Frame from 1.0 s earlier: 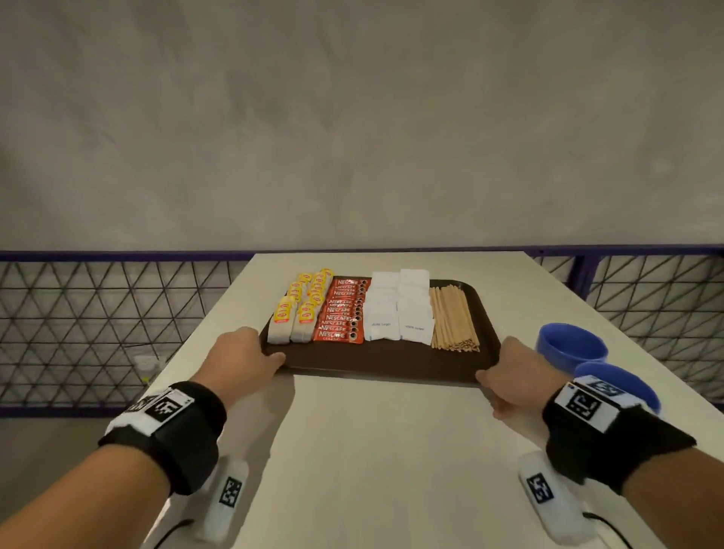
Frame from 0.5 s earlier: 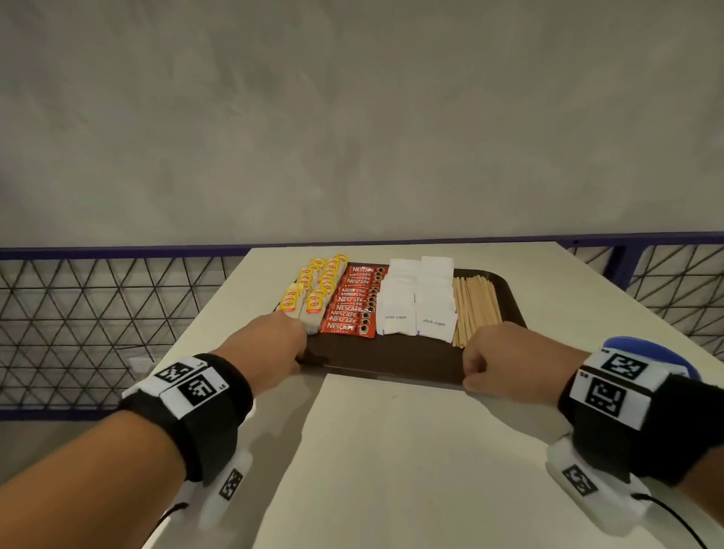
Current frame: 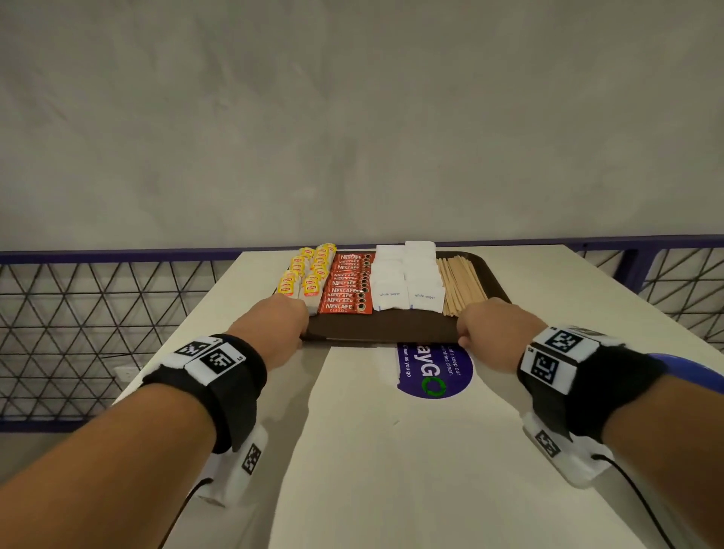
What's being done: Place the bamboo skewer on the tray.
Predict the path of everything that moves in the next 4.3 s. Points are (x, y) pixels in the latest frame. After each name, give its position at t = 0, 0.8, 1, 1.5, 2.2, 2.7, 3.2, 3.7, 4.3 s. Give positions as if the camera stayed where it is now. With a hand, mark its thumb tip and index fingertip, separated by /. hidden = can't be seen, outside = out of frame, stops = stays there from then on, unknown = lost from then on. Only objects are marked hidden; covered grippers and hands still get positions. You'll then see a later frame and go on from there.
brown tray with sachets and wooden stirrers: (390, 299) (396, 289) (403, 287) stops
blue plastic bowl: (700, 405) (700, 405) (700, 405) (689, 391) (566, 280) (526, 253) (513, 247) stops
blue plastic bowl: (689, 372) (689, 372) (689, 372) outside (576, 316) (542, 286) (530, 277) (534, 274) (527, 267)
left hand: (300, 336)/(300, 328) (315, 324)/(313, 322) (353, 333)/(352, 329) outside (591, 327)/(586, 328) (549, 284)/(549, 288) (530, 273)/(533, 279) (538, 283)/(544, 281) (553, 311)/(547, 288)
right hand: (455, 339)/(463, 338) (460, 325)/(465, 318) (566, 326)/(549, 318) outside (598, 286)/(589, 296) (573, 266)/(540, 256) (555, 264)/(533, 258) (546, 262)/(525, 239) (536, 262)/(514, 251)

